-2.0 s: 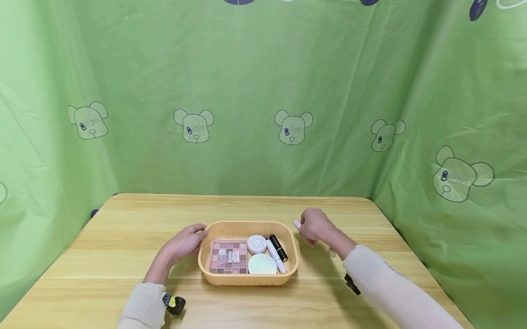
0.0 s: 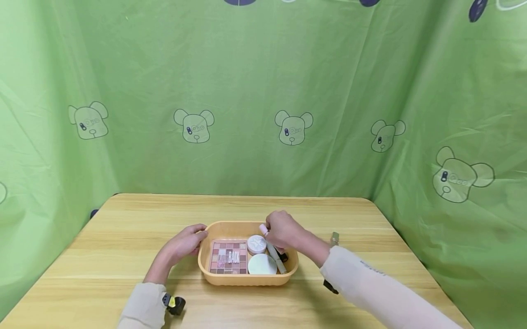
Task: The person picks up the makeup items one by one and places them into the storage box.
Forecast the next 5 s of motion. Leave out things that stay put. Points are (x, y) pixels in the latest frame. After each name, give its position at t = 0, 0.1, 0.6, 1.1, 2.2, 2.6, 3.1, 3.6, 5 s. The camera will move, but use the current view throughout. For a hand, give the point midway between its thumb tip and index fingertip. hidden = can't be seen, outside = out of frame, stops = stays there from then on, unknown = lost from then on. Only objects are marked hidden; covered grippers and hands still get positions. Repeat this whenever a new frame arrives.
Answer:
pink lip gloss tube: (265, 231) (263, 232) (255, 238) (251, 243) (247, 250) (247, 250) (247, 251) (246, 251) (237, 264)
right hand: (281, 236) (280, 236) (272, 241) (267, 247) (265, 253) (264, 252) stops

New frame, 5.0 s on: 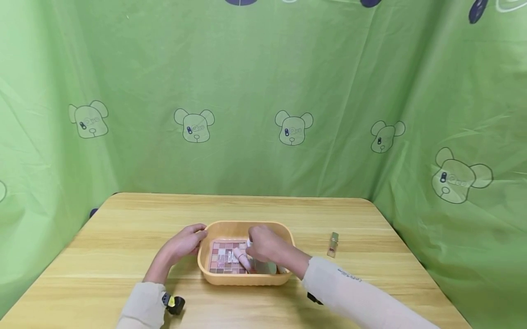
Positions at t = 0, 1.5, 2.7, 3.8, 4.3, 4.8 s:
right hand: (264, 248) (278, 228) (321, 216) (342, 231) (343, 237) (345, 240)

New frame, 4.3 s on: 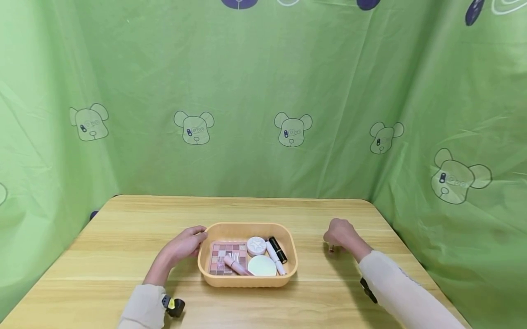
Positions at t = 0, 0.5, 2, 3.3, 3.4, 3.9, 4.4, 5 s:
gold-capped lip gloss tube: (332, 248) (332, 248) (332, 249) (331, 249) (329, 249) (321, 245) (313, 240) (297, 225)
right hand: (343, 238) (345, 241) (345, 241) (345, 240) (343, 240) (335, 236) (327, 230) (311, 223)

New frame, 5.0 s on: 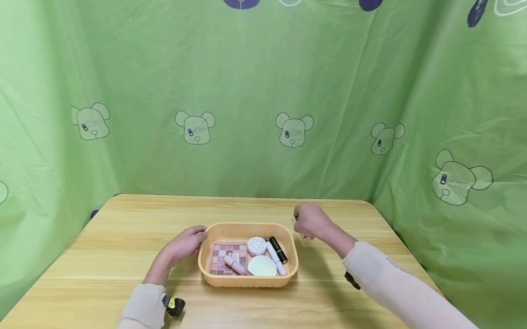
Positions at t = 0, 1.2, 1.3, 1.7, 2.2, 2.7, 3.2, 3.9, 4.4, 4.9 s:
gold-capped lip gloss tube: (297, 225) (259, 238) (257, 239) (251, 246) (246, 250) (244, 254) (243, 254) (246, 257) stops
right hand: (312, 224) (273, 237) (271, 239) (266, 245) (260, 251) (262, 256) (262, 257) (260, 251) (277, 226) (300, 221)

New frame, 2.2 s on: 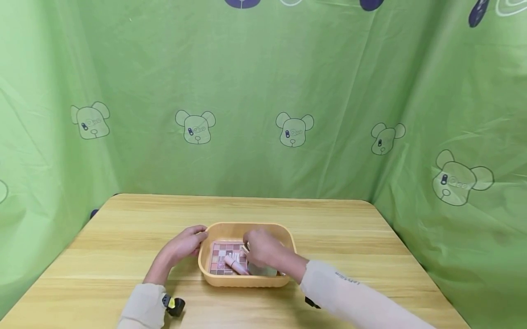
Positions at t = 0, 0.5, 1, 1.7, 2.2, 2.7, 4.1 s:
right hand: (261, 251) (262, 256) (262, 257) (261, 251) (278, 226) (300, 221) unknown

